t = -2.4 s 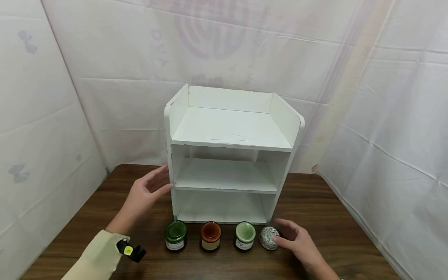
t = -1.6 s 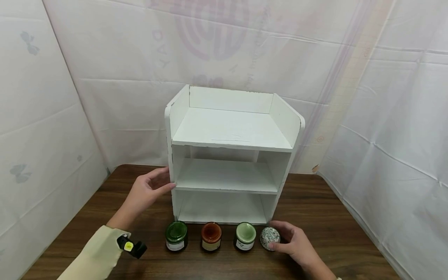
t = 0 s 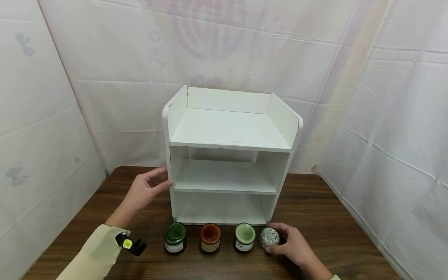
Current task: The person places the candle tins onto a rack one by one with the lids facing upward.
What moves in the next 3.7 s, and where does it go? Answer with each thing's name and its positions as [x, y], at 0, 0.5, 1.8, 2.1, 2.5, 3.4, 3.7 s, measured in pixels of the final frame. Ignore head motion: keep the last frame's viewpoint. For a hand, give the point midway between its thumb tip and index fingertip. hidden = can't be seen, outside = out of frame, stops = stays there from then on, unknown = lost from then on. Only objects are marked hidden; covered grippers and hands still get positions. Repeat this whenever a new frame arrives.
round tin with black-and-white leaf pattern: [270, 239] [269, 239] [272, 239] [271, 239] [271, 237] [270, 230] [270, 229]
right hand: [262, 238] [261, 239] [264, 241] [263, 239] [263, 237] [263, 231] [263, 229]

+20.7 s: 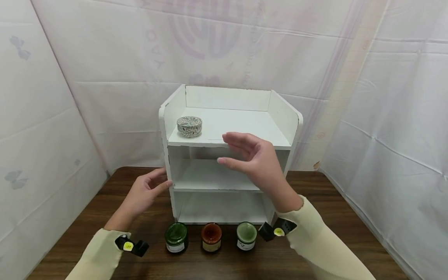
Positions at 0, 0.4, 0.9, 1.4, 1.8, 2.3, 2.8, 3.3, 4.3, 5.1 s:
right hand: [217, 149] [224, 165] [228, 186] [229, 200] [232, 211] [235, 217] [238, 223] [239, 227] [238, 234] [237, 235]

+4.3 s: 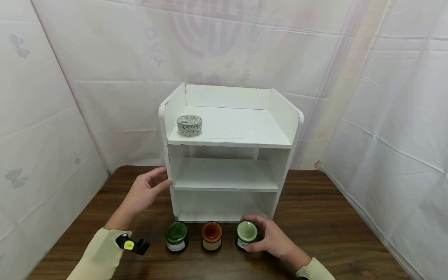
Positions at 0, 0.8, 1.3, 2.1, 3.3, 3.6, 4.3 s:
light green glass candle jar with white label: [246, 235] [246, 234] [247, 235] [247, 233] [247, 226] stops
right hand: [239, 233] [238, 234] [238, 235] [239, 233] [241, 226] [242, 226] [240, 223]

